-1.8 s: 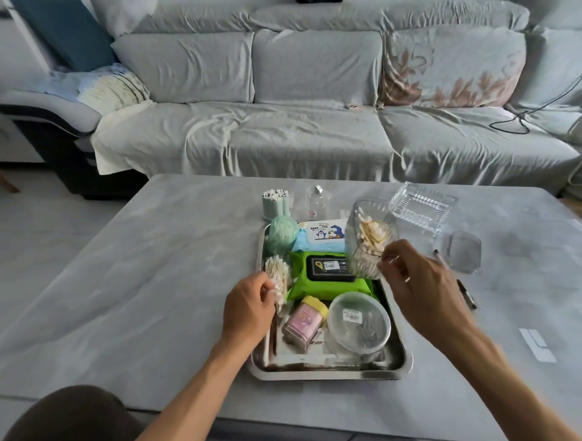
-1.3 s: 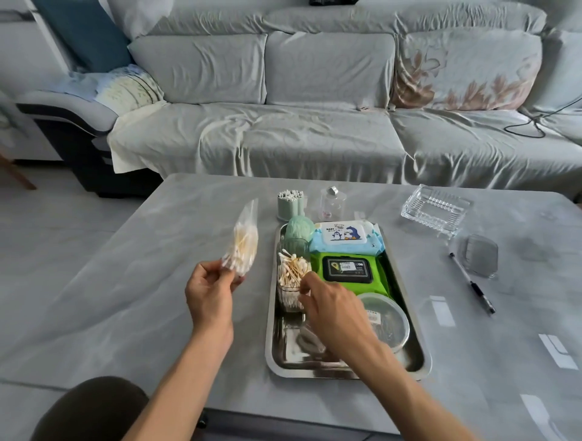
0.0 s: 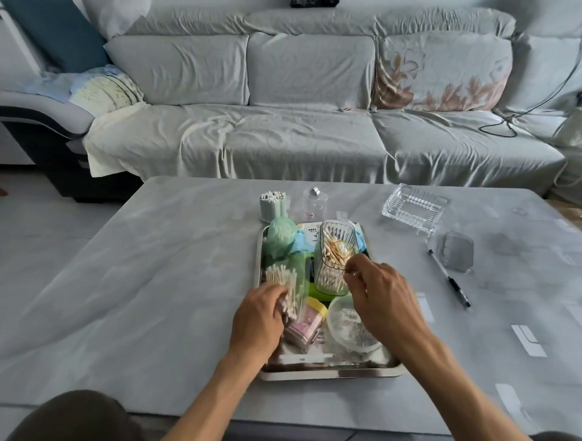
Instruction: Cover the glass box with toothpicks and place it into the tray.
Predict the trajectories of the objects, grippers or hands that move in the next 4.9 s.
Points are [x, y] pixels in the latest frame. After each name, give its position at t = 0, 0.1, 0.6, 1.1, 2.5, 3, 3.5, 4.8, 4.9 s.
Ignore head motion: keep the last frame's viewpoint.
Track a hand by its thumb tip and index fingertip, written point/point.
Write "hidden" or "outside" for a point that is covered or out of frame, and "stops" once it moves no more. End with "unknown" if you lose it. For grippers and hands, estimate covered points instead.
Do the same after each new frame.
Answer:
clear ribbed box of swabs: [335, 257] [340, 259] [355, 263] [358, 266] [374, 251] [356, 260] [365, 264] [323, 272] [323, 274]
clear box lid: [457, 251] [457, 251] [457, 251] [457, 251] [429, 287] [419, 293] [416, 289] [357, 255] [356, 257]
black pen: [450, 278] [450, 278] [450, 278] [450, 278] [440, 305] [470, 358] stops
left hand: [277, 303]/[287, 284] [285, 303]/[291, 276] [324, 328]/[318, 307] [311, 315]/[305, 294] [363, 239]/[382, 254] [343, 250]/[365, 264] [352, 255]/[374, 268] [333, 272]/[320, 253] [331, 275]/[321, 254]
right hand: [347, 271]/[347, 271] [352, 273]/[352, 272] [366, 279]/[366, 278] [370, 283]/[370, 281] [452, 282]/[458, 282] [416, 296]/[437, 275] [410, 299]/[430, 282] [337, 257]/[359, 217] [340, 256]/[359, 219]

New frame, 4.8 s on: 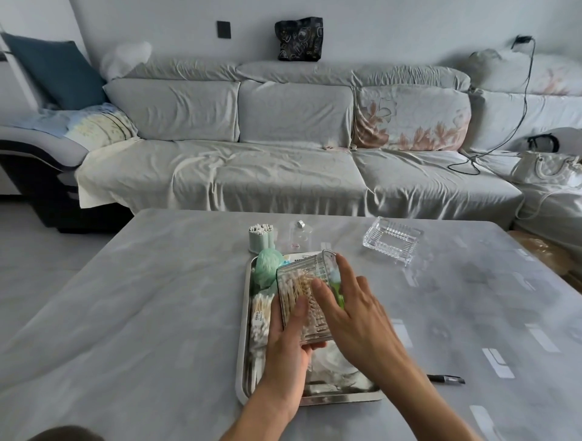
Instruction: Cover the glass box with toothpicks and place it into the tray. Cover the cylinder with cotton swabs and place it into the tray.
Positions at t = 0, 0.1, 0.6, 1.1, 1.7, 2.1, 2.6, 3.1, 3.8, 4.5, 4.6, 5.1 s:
clear ribbed box of swabs: [305, 300] [304, 302] [308, 301] [323, 316] [291, 361] [233, 339] [252, 304] [266, 298] [271, 293] stops
clear box lid: [334, 284] [333, 285] [337, 286] [334, 314] [294, 357] [232, 329] [252, 296] [265, 292] [271, 288] stops
plastic bag of cotton swabs: [261, 316] [261, 316] [261, 316] [261, 316] [261, 316] [271, 319] [310, 277] [322, 287] [315, 282] stops
left hand: [312, 299]/[301, 282] [311, 302]/[303, 283] [315, 303]/[302, 280] [312, 307]/[317, 302] [290, 355]/[282, 327] [230, 325]/[235, 321] [255, 292]/[250, 292] [292, 312]/[263, 275] [290, 311]/[265, 279] [270, 346]/[253, 307] [266, 346]/[254, 304] [258, 345]/[250, 300]
right hand: [315, 285]/[335, 249] [317, 285]/[335, 252] [318, 287]/[336, 247] [344, 275]/[322, 278] [309, 306]/[294, 321] [283, 321]/[299, 326] [325, 268]/[329, 279] [331, 283]/[338, 292] [330, 292]/[335, 284] [351, 300]/[359, 287] [355, 304]/[359, 292] [412, 360]/[397, 340]

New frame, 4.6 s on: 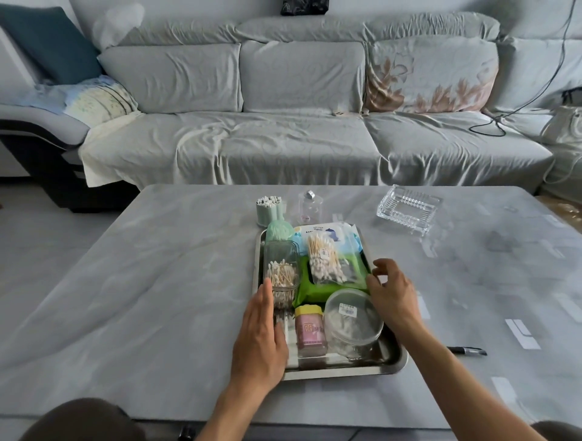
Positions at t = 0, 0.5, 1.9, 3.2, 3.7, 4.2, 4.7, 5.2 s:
pale green cotton swab cylinder: [269, 210] [269, 210] [269, 210] [272, 259] [303, 294] [303, 299] [300, 302] [290, 305]
clear cylinder cover with silver knob: [310, 207] [310, 207] [310, 207] [352, 228] [356, 251] [342, 260] [327, 279] [300, 299]
left hand: [278, 320]/[265, 278] [270, 318]/[260, 273] [269, 208]/[252, 199] [288, 277]/[271, 246] [321, 327]/[309, 280] [322, 330]/[313, 280] [323, 336]/[308, 275] [256, 279]/[280, 260]
right hand: [371, 275]/[375, 263] [432, 332]/[415, 312] [323, 212]/[324, 207] [351, 224]/[365, 205] [357, 260]/[364, 203] [349, 274]/[346, 208] [335, 286]/[336, 230] [304, 305]/[320, 271]

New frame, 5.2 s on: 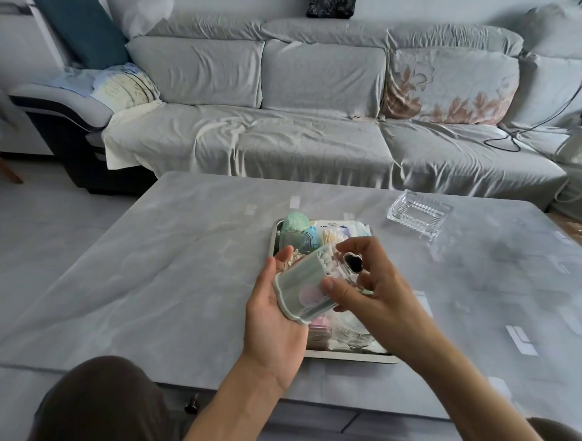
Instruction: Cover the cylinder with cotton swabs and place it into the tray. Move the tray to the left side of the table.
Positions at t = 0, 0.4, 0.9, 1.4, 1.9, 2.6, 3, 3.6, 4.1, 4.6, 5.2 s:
clear ribbed box of swabs: [294, 245] [294, 245] [294, 245] [294, 245] [294, 245] [294, 245] [286, 244] [217, 223] [168, 200] [153, 191] [147, 182]
clear box lid: [294, 241] [294, 241] [294, 241] [294, 241] [294, 241] [294, 241] [286, 239] [216, 218] [168, 195] [153, 187] [147, 178]
plastic bag of cotton swabs: [331, 236] [331, 236] [331, 236] [331, 236] [331, 236] [331, 236] [330, 243] [257, 220] [203, 195] [188, 189] [181, 179]
pink toothpick container with yellow cap: [319, 331] [319, 331] [319, 331] [319, 331] [319, 331] [319, 331] [298, 303] [227, 274] [179, 242] [164, 231] [154, 218]
black pen: hidden hidden [383, 278] [383, 278] [383, 278] [383, 278] [368, 286] [271, 260] [208, 221] [184, 215] [180, 207]
pale green cotton swab cylinder: [307, 287] [319, 291] [268, 285] [290, 310] [290, 307] [291, 309] [273, 295] [204, 266] [158, 237] [145, 225] [134, 211]
clear cylinder cover with silver knob: [318, 281] [327, 285] [271, 275] [291, 301] [291, 297] [292, 301] [274, 287] [205, 257] [158, 229] [143, 218] [133, 203]
metal tray with toiletries: [330, 295] [330, 295] [330, 295] [330, 295] [330, 295] [329, 291] [313, 283] [246, 257] [197, 228] [183, 219] [173, 206]
left hand: [279, 259]/[299, 247] [304, 282]/[311, 261] [290, 314]/[273, 274] [306, 343]/[292, 289] [299, 337]/[276, 284] [267, 326]/[266, 309] [249, 304]/[255, 295] [173, 286]/[185, 276] [128, 253]/[126, 247] [132, 250]/[117, 234] [118, 229]/[115, 224]
right hand: [323, 285]/[339, 257] [324, 283]/[338, 257] [318, 253]/[317, 263] [347, 290]/[348, 285] [378, 304]/[380, 297] [401, 318]/[394, 329] [380, 313]/[376, 326] [301, 281]/[300, 292] [242, 239]/[238, 248] [220, 238]/[213, 231] [206, 223]/[208, 217]

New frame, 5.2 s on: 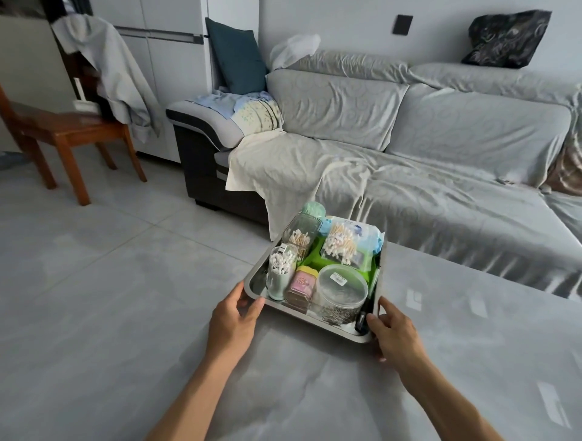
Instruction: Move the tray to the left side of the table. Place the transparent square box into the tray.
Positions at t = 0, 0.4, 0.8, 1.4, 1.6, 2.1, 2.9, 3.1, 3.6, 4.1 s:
transparent square box: outside outside outside outside outside outside outside [514, 330] [378, 242] [350, 235]
left hand: [264, 297]/[260, 287] [259, 295]/[257, 289] [257, 294]/[256, 288] [268, 324]/[245, 303] [306, 369]/[290, 332] outside/[556, 350] outside [513, 367]/[501, 337] [374, 301]/[378, 278] [359, 283]/[357, 260]
right hand: [371, 317]/[369, 304] [367, 315]/[376, 295] [364, 314]/[373, 295] [361, 334]/[374, 318] [387, 372]/[391, 352] outside outside outside [401, 268]/[396, 265] [355, 252]/[357, 250]

